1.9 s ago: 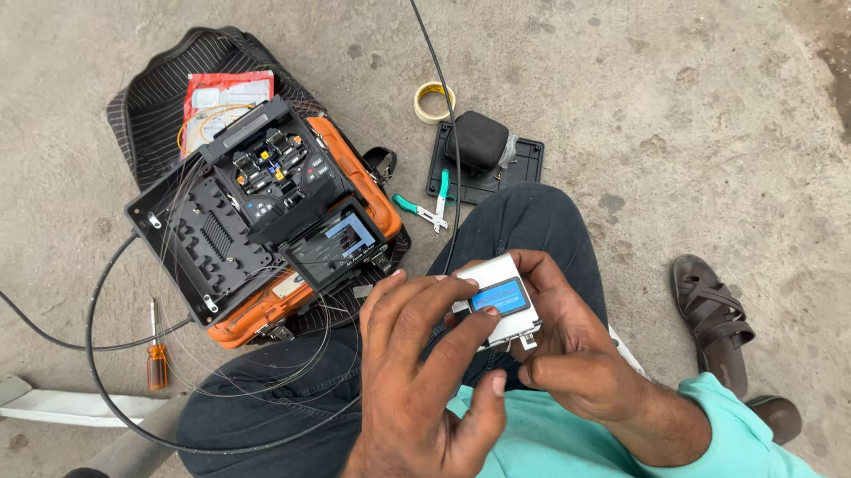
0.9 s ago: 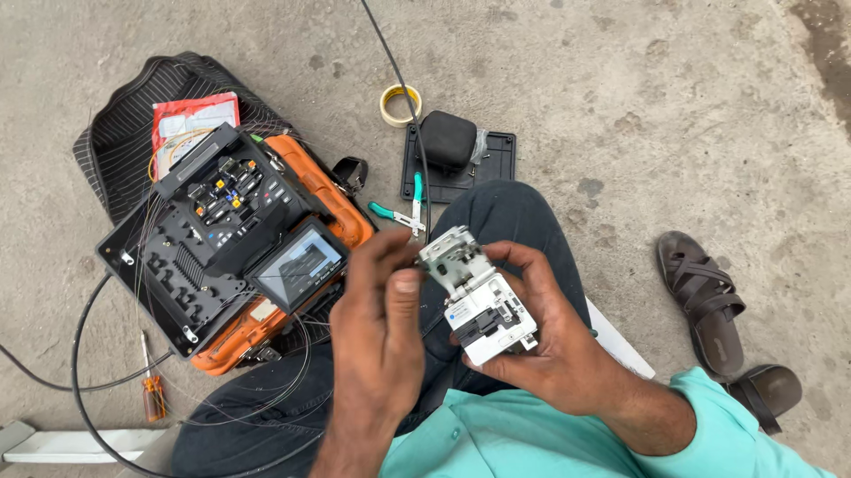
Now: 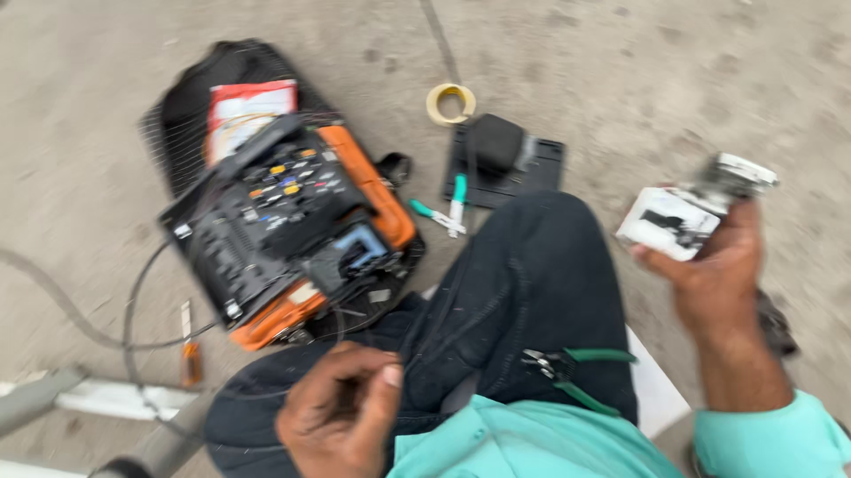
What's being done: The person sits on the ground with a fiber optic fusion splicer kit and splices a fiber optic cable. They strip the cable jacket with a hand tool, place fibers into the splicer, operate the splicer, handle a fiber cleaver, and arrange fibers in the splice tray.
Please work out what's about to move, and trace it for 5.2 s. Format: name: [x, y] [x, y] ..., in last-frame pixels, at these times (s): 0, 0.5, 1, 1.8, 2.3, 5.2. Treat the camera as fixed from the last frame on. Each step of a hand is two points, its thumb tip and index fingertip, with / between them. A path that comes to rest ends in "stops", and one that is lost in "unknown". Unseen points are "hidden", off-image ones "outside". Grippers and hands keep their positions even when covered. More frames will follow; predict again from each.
white fiber cleaver: [673, 222] [626, 231] stops
thin optical fiber strand: [399, 361] [234, 213] [242, 197] [240, 189] [241, 187] hidden
left hand: [388, 367]/[383, 360] [231, 224]/[227, 214] [241, 206]/[235, 195] [237, 200]/[231, 189] [238, 200]/[233, 188] outside
right hand: [630, 246]/[684, 184] [577, 231]/[608, 199] [337, 91]/[319, 40] [210, 121]/[227, 132] [201, 99]/[231, 131] [758, 58]/[725, 82]

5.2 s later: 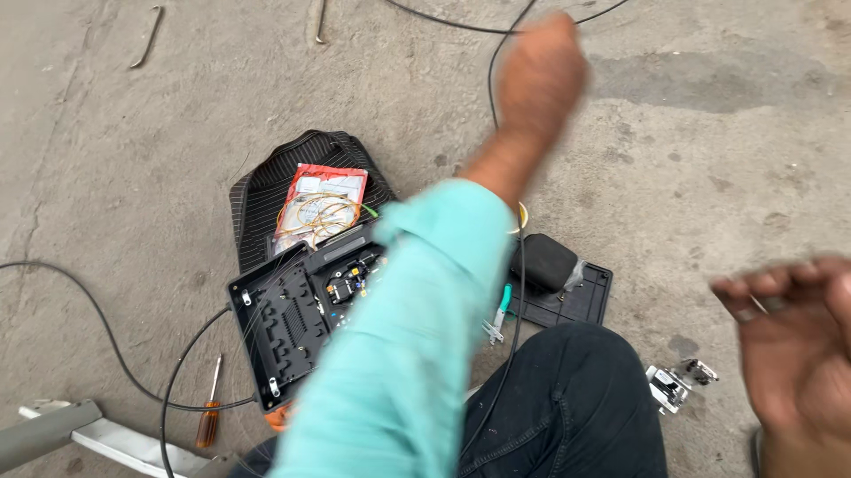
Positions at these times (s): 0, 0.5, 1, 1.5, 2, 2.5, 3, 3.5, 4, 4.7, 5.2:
thin optical fiber strand: hidden hidden [576, 416] [722, 353] [659, 451] [670, 459] outside outside outside outside outside
left hand: [586, 35]/[592, 36] [682, 317]/[685, 314] [571, 437]/[574, 431] [535, 458]/[529, 399] [623, 454]/[624, 452] [649, 473]/[648, 460] outside outside outside outside outside
right hand: [834, 297]/[800, 309] [782, 414]/[764, 394] [586, 400]/[578, 388] [735, 369]/[742, 362] [714, 443]/[707, 437] [717, 467]/[715, 461] outside outside outside outside outside

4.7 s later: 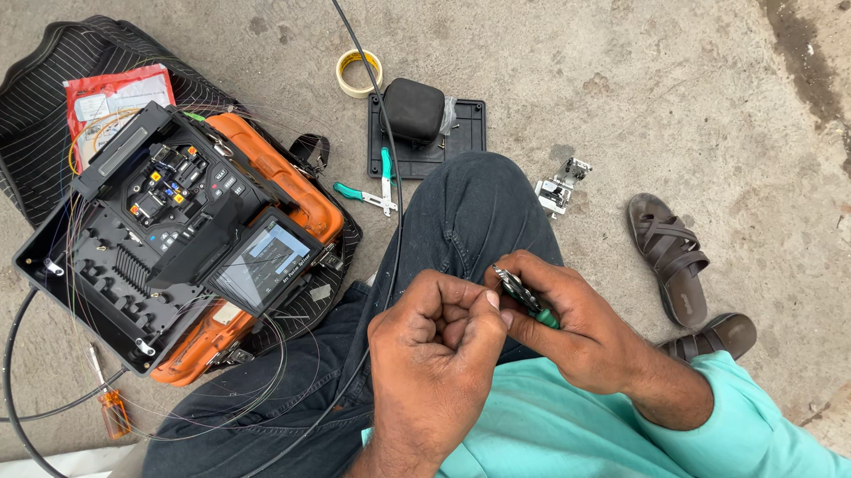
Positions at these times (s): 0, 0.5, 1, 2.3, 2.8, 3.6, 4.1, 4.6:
white fiber cleaver: [555, 194] [555, 194] [555, 194] [555, 194] [562, 191] [558, 251] [533, 281] [538, 285]
green-handled fiber stripper: [527, 299] [531, 299] [551, 286] [598, 285] [576, 291] stops
thin optical fiber strand: [497, 291] [506, 294] [510, 315] [505, 312] [492, 273] [527, 293] [508, 300] [512, 301]
left hand: [496, 300]/[489, 309] [502, 303]/[495, 314] [501, 326]/[484, 339] [491, 323]/[485, 323] [481, 288]/[477, 275] [516, 304]/[514, 282] [505, 321]/[499, 304] [509, 322]/[505, 307]
right hand: [499, 317]/[491, 301] [499, 310]/[503, 298] [511, 297]/[523, 293] [527, 300]/[544, 268] [534, 192]/[583, 156] [567, 291]/[563, 190] [541, 326]/[530, 223] [553, 317]/[540, 226]

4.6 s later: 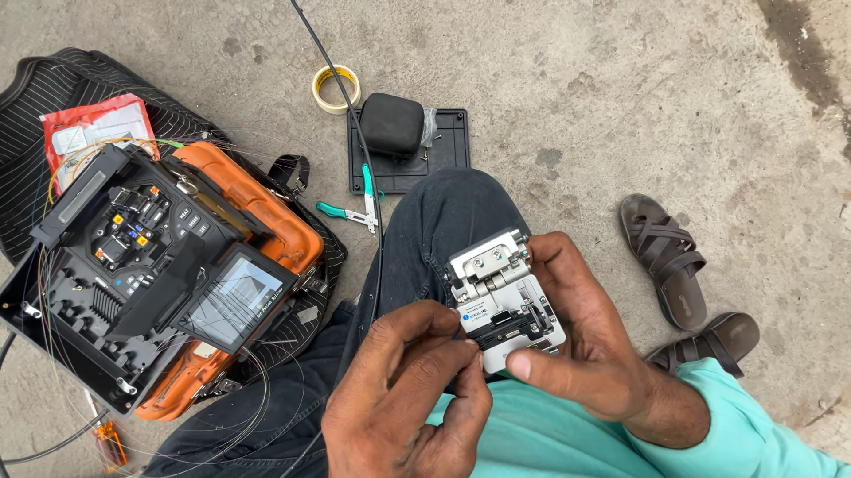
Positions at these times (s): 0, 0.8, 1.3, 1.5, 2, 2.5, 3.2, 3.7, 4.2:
white fiber cleaver: [508, 320] [509, 322] [498, 327] [500, 323] [509, 300] [523, 306] [547, 290] [616, 255] [638, 240]
thin optical fiber strand: [479, 343] [465, 340] hidden hidden hidden hidden [524, 319] hidden hidden
left hand: [477, 365]/[471, 351] [470, 354]/[449, 330] [454, 340]/[431, 270] [473, 358]/[471, 270] [522, 383]/[505, 325] [542, 357]/[529, 283] [511, 335]/[506, 315] unknown
right hand: [524, 356]/[510, 255] [523, 345]/[509, 257] [509, 372]/[497, 264] [515, 369]/[496, 259] [533, 370]/[514, 244] [516, 357]/[526, 236] [577, 319]/[556, 223] [617, 294]/[670, 217] [660, 265]/[698, 195]

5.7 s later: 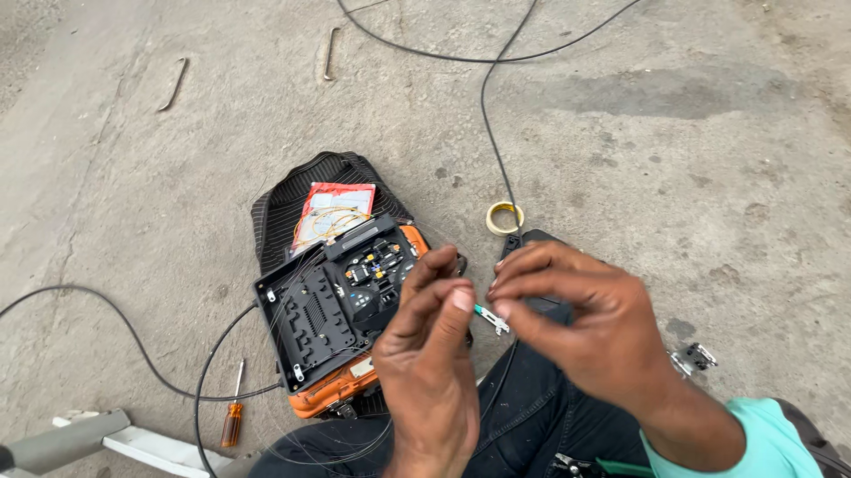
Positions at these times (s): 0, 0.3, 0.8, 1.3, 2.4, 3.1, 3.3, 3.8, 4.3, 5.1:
black hinged splicer wind cover: [386, 305] [386, 305] [386, 305] [386, 305] [386, 305] [386, 305] [390, 303] [370, 263] stops
thin optical fiber strand: [483, 292] [426, 221] [400, 241] [401, 244] [400, 244] [399, 243] [400, 241] [402, 243] [404, 244] hidden
left hand: [465, 300]/[464, 286] [328, 271]/[317, 244] [358, 242]/[361, 232] [365, 240]/[364, 233] [370, 244]/[366, 240] [350, 256]/[343, 242] [388, 301]/[381, 290] [352, 248]/[348, 238] [386, 444]/[374, 434] outside
right hand: [503, 308]/[498, 291] [442, 231]/[435, 223] [411, 247]/[403, 239] [411, 251]/[402, 241] [410, 249]/[403, 238] [409, 248]/[404, 239] [409, 248]/[403, 239] [412, 248]/[406, 241] [414, 246]/[407, 238] [425, 221]/[421, 220]

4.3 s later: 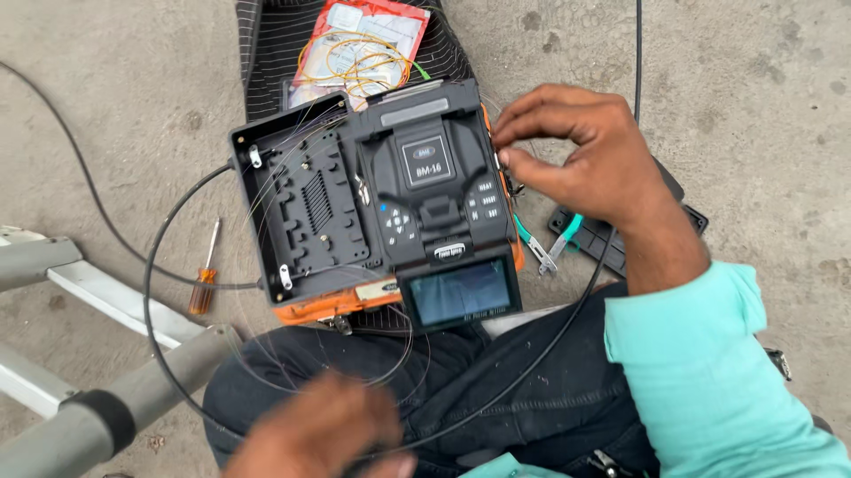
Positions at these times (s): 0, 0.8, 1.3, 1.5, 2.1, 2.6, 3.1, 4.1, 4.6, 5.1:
black hinged splicer wind cover: [425, 162] [425, 162] [425, 162] [425, 162] [425, 162] [425, 162] [425, 162] [465, 255] [440, 258] [440, 258]
thin optical fiber strand: [495, 149] hidden hidden hidden hidden hidden hidden [514, 156] [544, 147] [831, 473]
left hand: [398, 435]/[383, 414] outside outside outside outside outside outside [469, 298]/[453, 269] [460, 179]/[439, 156] outside/[849, 447]
right hand: [510, 156]/[504, 140] [550, 118]/[545, 115] [631, 247]/[617, 240] outside outside [720, 416]/[736, 366] [631, 357]/[624, 317] [518, 167]/[512, 137] [556, 151]/[556, 139] [800, 476]/[780, 435]

